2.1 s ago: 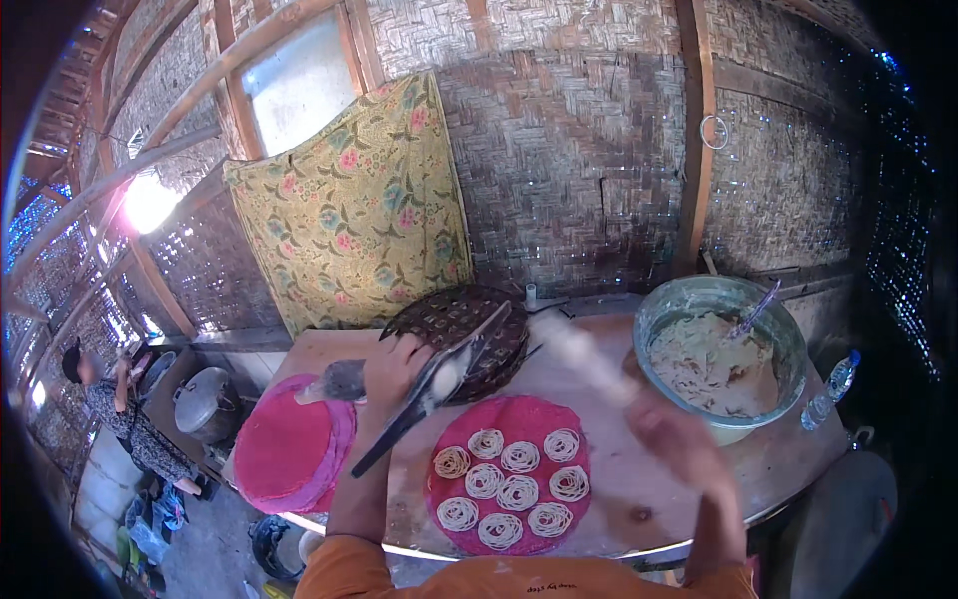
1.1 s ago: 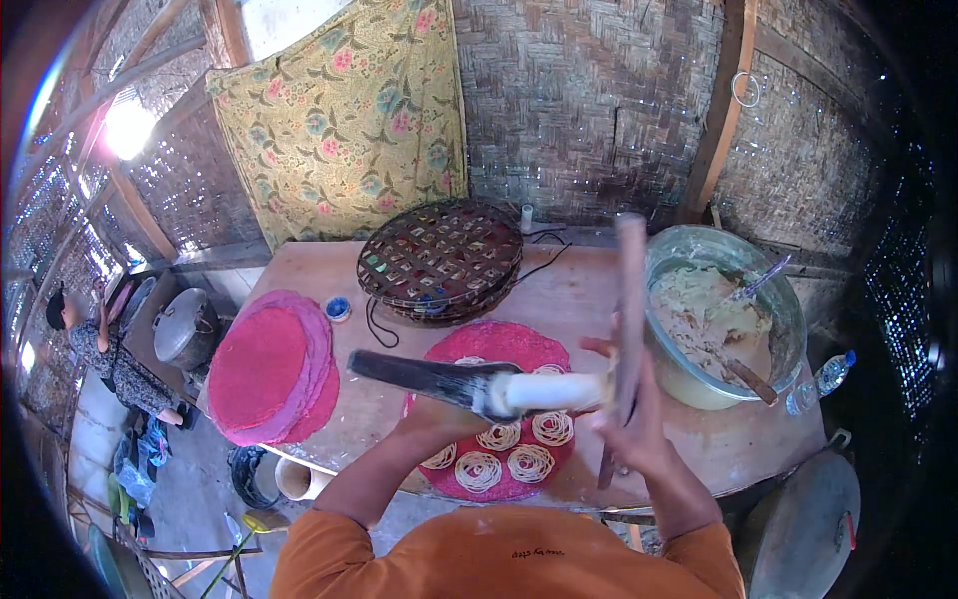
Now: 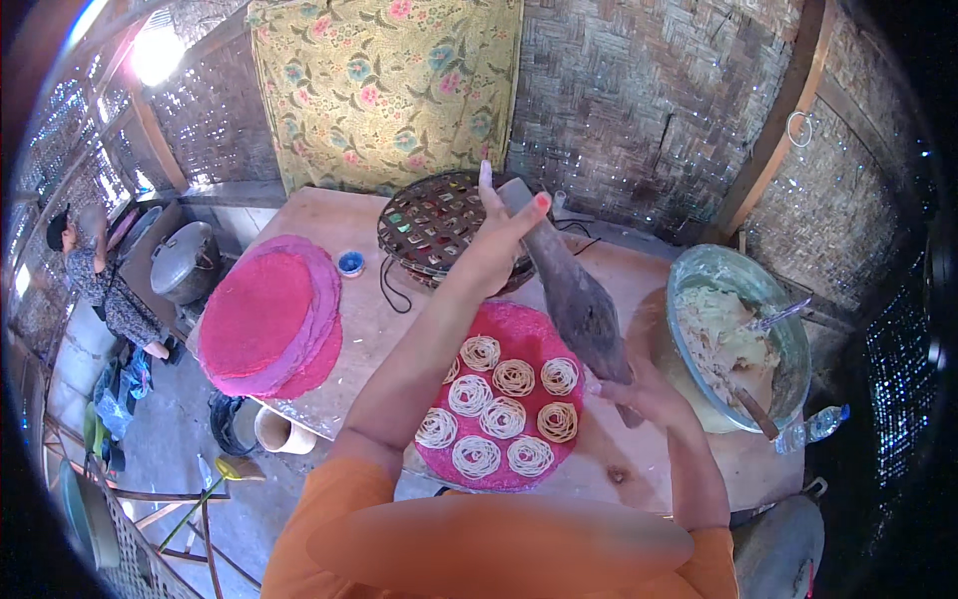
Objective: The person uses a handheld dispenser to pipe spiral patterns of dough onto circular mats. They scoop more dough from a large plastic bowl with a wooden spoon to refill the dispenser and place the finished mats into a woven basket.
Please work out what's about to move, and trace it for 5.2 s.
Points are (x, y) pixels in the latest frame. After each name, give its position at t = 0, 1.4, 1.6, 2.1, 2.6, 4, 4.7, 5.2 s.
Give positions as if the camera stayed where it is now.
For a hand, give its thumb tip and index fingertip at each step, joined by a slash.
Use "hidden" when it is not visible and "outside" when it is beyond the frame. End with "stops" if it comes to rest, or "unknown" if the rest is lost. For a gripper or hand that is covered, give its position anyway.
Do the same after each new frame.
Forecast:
dough press wooden handle with brass barrel: (576, 317) (561, 315) (552, 315) (520, 293) (522, 284) (533, 283) (539, 292) (466, 299)
dough press wooden handle with white plunger: (578, 299) (572, 301) (561, 303) (530, 279) (533, 267) (547, 273) (547, 281) (471, 284)
left hand: (542, 204)/(496, 177) (524, 223)/(511, 227) (521, 224)/(505, 230) (478, 207)/(474, 215) (474, 193)/(463, 201) (503, 278)/(522, 307) (473, 261)/(443, 229) (408, 222)/(414, 225)
right hand: (598, 388)/(597, 349) (596, 342)/(600, 359) (581, 342)/(586, 357) (557, 301)/(564, 332) (556, 292)/(569, 322) (576, 310)/(575, 323) (569, 329)/(567, 310) (500, 294)/(504, 323)

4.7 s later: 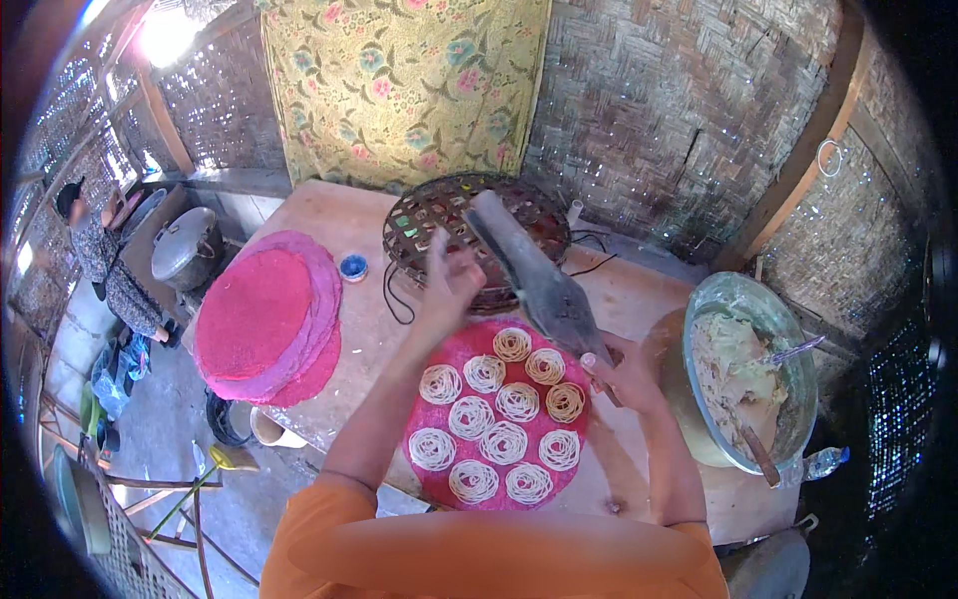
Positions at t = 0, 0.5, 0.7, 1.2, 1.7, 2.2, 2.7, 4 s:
dough press wooden handle with brass barrel: (551, 316) (470, 316) (468, 316) (476, 307) (478, 316) (488, 314) (521, 293) (631, 331)
dough press wooden handle with white plunger: (560, 304) (478, 299) (476, 300) (485, 290) (488, 300) (501, 301) (532, 283) (615, 335)
left hand: (482, 280)/(452, 240) (414, 228)/(420, 231) (407, 237)/(414, 241) (407, 220)/(415, 225) (407, 230)/(418, 231) (438, 283)/(470, 298) (464, 302)/(469, 311) (392, 419)/(386, 408)
right hand: (580, 360)/(579, 336) (508, 317)/(510, 344) (500, 317)/(510, 340) (511, 311)/(524, 334) (514, 327)/(522, 337) (537, 326)/(536, 343) (560, 325)/(557, 329) (599, 411)/(602, 406)

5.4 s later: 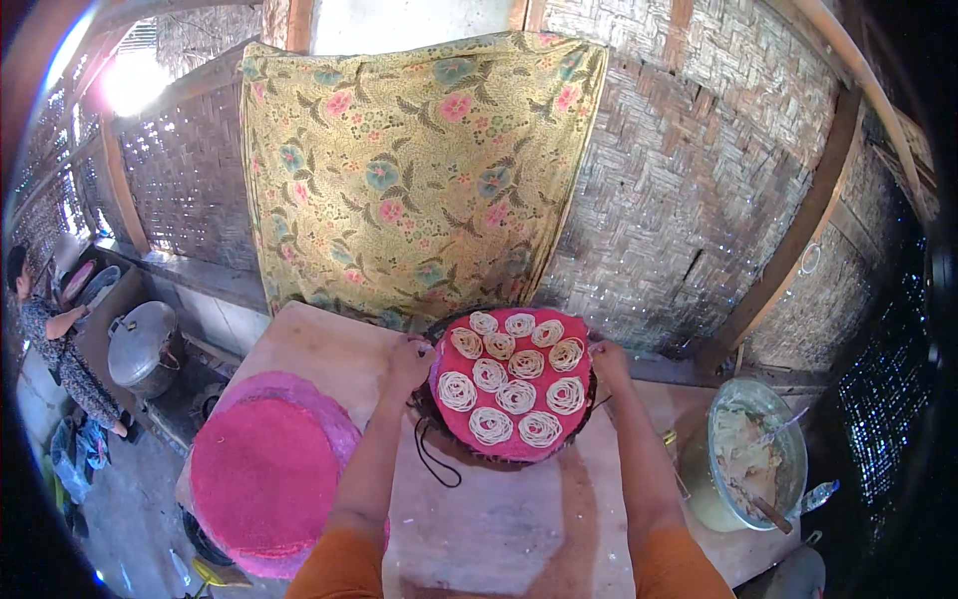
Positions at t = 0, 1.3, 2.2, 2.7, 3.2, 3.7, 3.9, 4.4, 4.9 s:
dough press wooden handle with brass barrel: (677, 457) (677, 457) (677, 457) (677, 457) (677, 457) (654, 443) (674, 462) (602, 576) (552, 571)
dough press wooden handle with white plunger: (642, 454) (642, 454) (642, 454) (642, 454) (642, 454) (635, 442) (658, 460) (614, 549) (552, 546)
plain bright pink round mat: (265, 476) (266, 486) (341, 500) stops
purple-pink printed round mat: (332, 422) (332, 422) (247, 483) (180, 485) (565, 559) (567, 550) (589, 548) stops
left hand: (432, 353)/(426, 350) (327, 493)/(313, 471) (240, 540)/(234, 547) (141, 501)/(131, 484) (456, 536)/(459, 517) (512, 493)/(506, 487) (545, 493)/(532, 471) (492, 477)/(541, 491) (434, 485)/(457, 507)
right hand: (591, 351)/(594, 353) (611, 507)/(613, 502) (613, 513)/(614, 510) (610, 517)/(609, 514) (623, 514)/(623, 510) (645, 477)/(665, 459) (660, 496)/(676, 478) (652, 545)/(622, 567) (596, 550)/(610, 575)

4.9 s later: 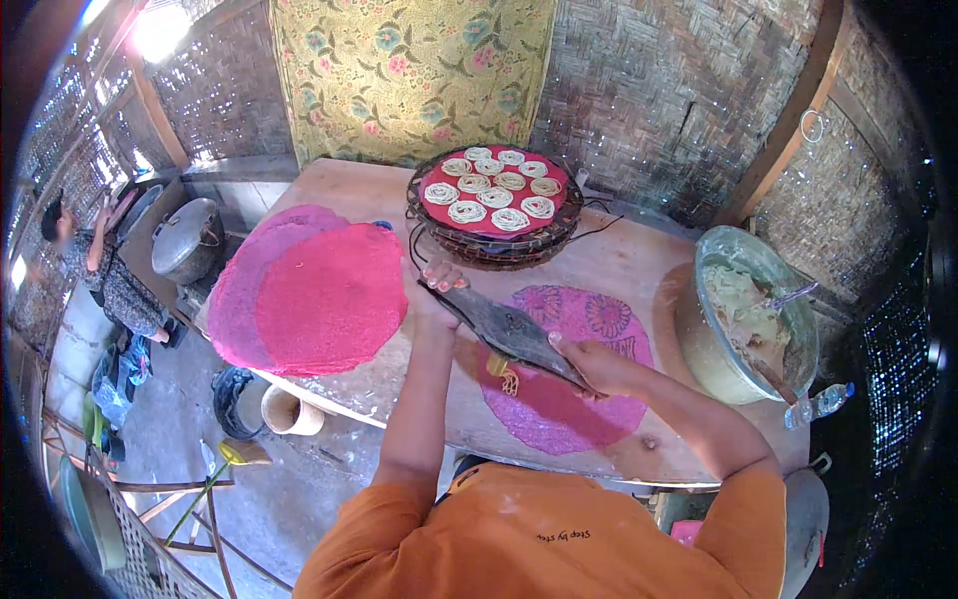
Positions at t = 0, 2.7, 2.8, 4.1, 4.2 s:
dough press wooden handle with brass barrel: (503, 347) (624, 335) (630, 337) (621, 342) (616, 342)
dough press wooden handle with white plunger: (512, 331) (647, 332) (652, 334) (645, 340) (639, 338)
left hand: (406, 257)/(424, 279) (514, 368)/(521, 359) (514, 369)/(521, 359) (483, 364)/(479, 355) (484, 362)/(479, 352)
right hand: (556, 337)/(577, 387) (664, 370)/(635, 390) (669, 375)/(640, 394) (665, 378)/(635, 398) (662, 378)/(633, 398)

